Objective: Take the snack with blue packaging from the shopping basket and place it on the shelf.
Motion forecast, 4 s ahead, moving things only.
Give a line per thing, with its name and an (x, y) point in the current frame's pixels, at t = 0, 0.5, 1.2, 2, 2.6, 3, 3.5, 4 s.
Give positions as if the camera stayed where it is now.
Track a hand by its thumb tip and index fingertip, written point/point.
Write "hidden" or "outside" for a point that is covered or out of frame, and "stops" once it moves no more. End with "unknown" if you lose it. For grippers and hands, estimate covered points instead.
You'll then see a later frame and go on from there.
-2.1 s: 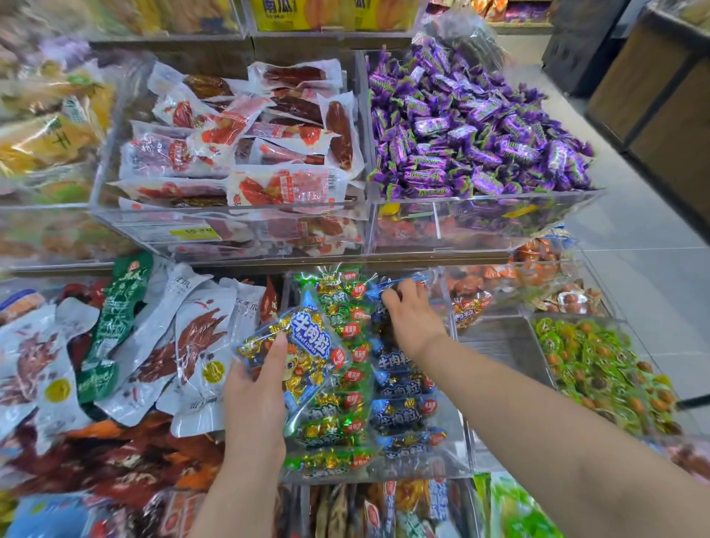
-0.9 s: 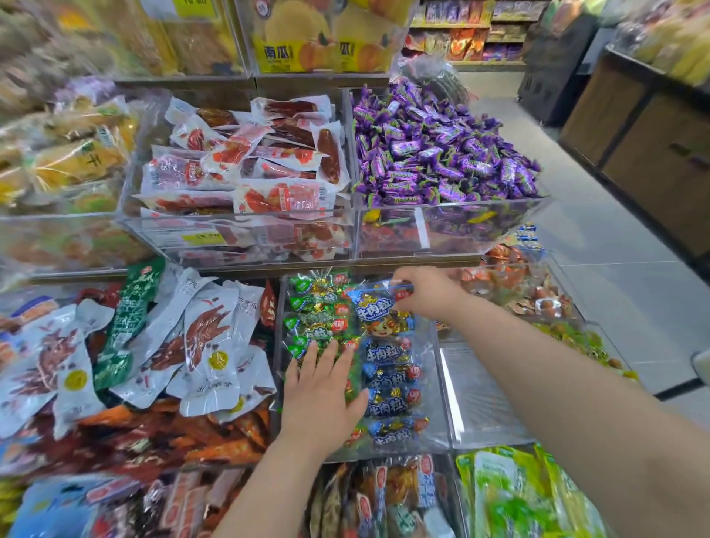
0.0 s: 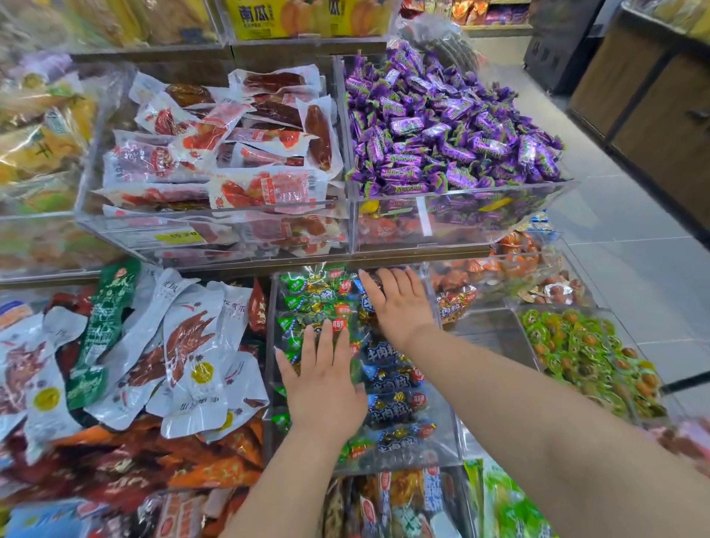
left hand: (361, 373)/(338, 318) (359, 372)/(338, 319) (506, 495)/(509, 493) outside outside outside outside outside
right hand: (390, 312)/(362, 263) (367, 318)/(363, 267) outside/(535, 519) outside outside outside outside outside

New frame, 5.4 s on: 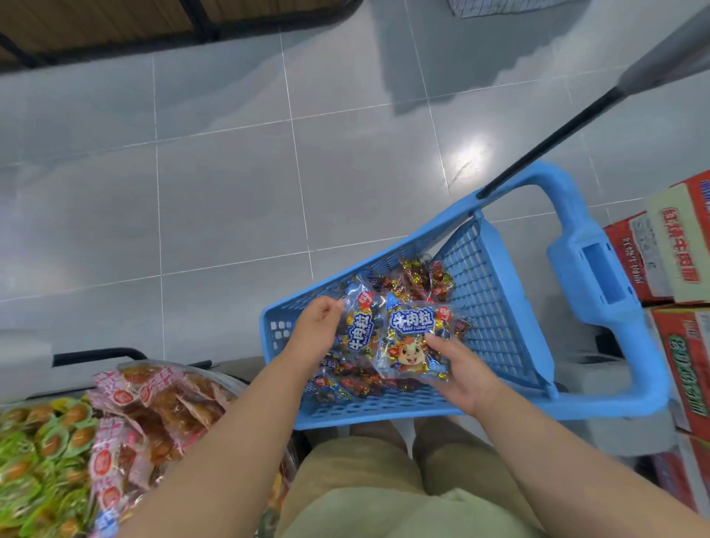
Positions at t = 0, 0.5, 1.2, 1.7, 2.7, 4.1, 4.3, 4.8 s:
blue beef cube snack packet: (358, 319) (347, 316) (347, 325) (327, 397) outside hidden hidden hidden
blue beef cube snack packet: (412, 338) (407, 343) (416, 349) (429, 433) hidden hidden hidden hidden
left hand: (341, 301)/(345, 316) (365, 325)/(368, 339) (335, 382)/(325, 381) (301, 399)/(304, 391) outside outside outside outside
right hand: (419, 337)/(415, 328) (413, 351)/(403, 339) (425, 355)/(419, 352) (421, 375)/(409, 373) outside outside outside outside

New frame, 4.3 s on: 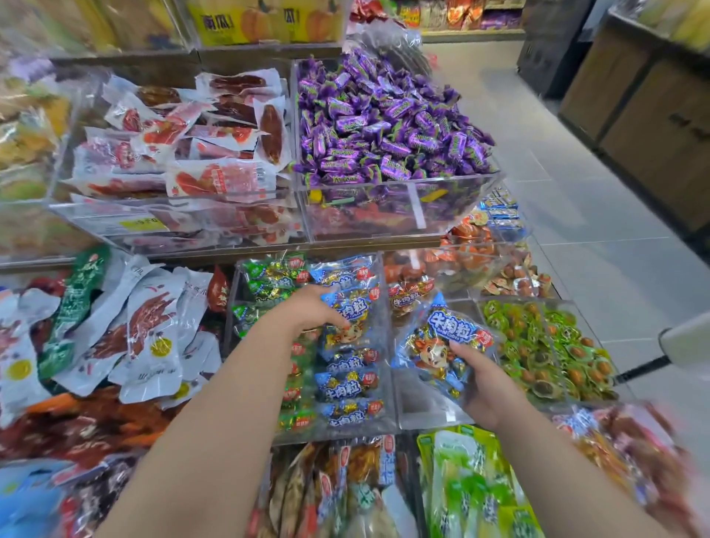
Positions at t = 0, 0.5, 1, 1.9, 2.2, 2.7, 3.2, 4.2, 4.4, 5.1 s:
blue beef cube snack packet: (442, 344) (451, 340) (455, 327) (406, 353) (356, 343) (343, 298) (360, 300) (359, 335) (359, 335) hidden
blue beef cube snack packet: hidden hidden hidden hidden (424, 336) (442, 323) (443, 328) (421, 319) (398, 316) (332, 338)
left hand: (352, 323)/(332, 287) (337, 317)/(345, 295) (354, 326)/(366, 264) (393, 327)/(370, 330) (347, 313)/(335, 291) (320, 284)/(296, 254) (352, 321)/(341, 272) (355, 328)/(361, 265) (339, 296)/(349, 270) (318, 348)/(306, 342)
right hand: (443, 348)/(428, 344) (443, 341)/(430, 340) (444, 337)/(433, 336) (394, 350)/(394, 339) (408, 327)/(423, 323) (439, 319)/(443, 319) (441, 328)/(444, 329) (437, 322)/(438, 319) (413, 325)/(407, 325) (384, 310)/(373, 293)

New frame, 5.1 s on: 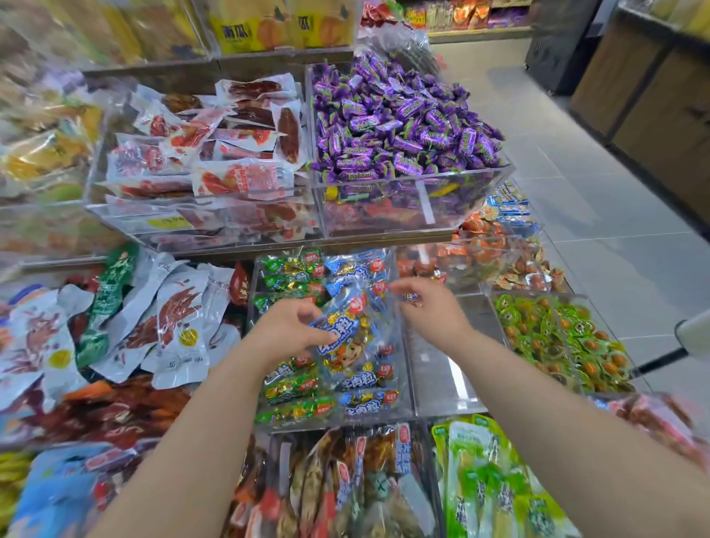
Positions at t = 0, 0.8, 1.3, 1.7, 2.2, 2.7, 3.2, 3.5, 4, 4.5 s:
blue beef cube snack packet: (347, 331) (375, 311) (366, 323) stops
left hand: (337, 337)/(325, 332) (361, 303)/(358, 294) (366, 340)/(349, 268) (371, 333)/(357, 264) (364, 340)/(360, 263) (368, 342)/(358, 258) (372, 351)/(371, 274) (378, 334)/(385, 283) (385, 331)/(378, 273) (388, 338)/(385, 271)
right hand: (399, 302)/(388, 285) (399, 288)/(383, 272) (377, 332)/(360, 278) (368, 328)/(365, 269) (369, 331)/(362, 270) (366, 333)/(368, 259) (401, 331)/(406, 300) (403, 340)/(407, 314) (404, 327)/(402, 307) (419, 337)/(417, 327)

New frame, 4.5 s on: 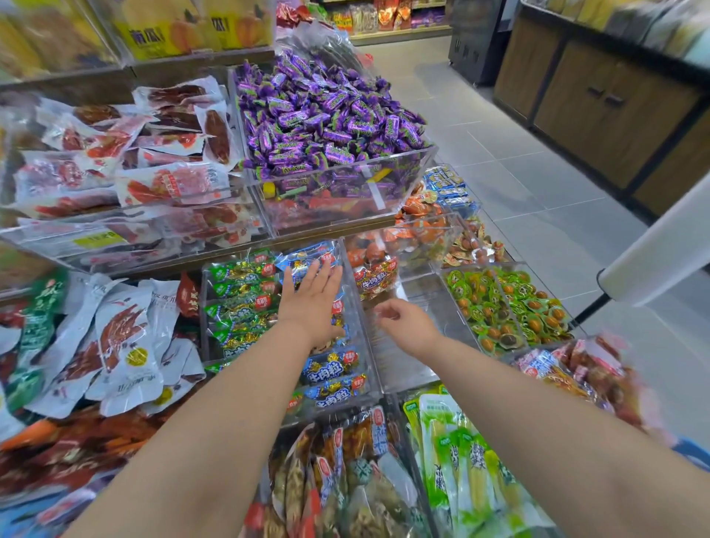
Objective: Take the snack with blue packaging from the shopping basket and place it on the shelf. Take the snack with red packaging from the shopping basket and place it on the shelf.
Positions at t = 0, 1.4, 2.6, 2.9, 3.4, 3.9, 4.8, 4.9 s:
left hand: (348, 325)/(336, 261) outside (697, 505)/outside (690, 524)/(709, 534) (678, 532)/outside outside outside/(691, 525) outside/(698, 518)
right hand: (377, 318)/(374, 310) outside outside outside outside outside outside outside

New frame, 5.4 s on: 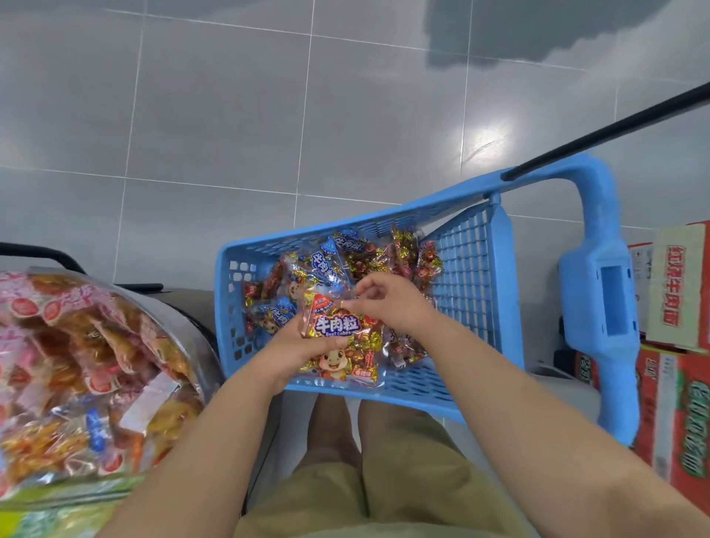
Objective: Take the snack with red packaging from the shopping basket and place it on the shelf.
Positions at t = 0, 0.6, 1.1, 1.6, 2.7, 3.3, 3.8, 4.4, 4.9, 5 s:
red beef cube snack packet: (343, 338) (295, 351) (263, 381) outside outside outside outside outside outside outside
red beef cube snack packet: (374, 326) (370, 327) (379, 320) (164, 521) outside outside outside outside outside outside
left hand: (349, 345)/(341, 318) (303, 349)/(291, 337) (275, 384)/(253, 370) outside unknown
right hand: (340, 303)/(350, 296) (375, 334)/(387, 313) (386, 322)/(389, 290) outside/(164, 505) outside outside outside outside outside outside

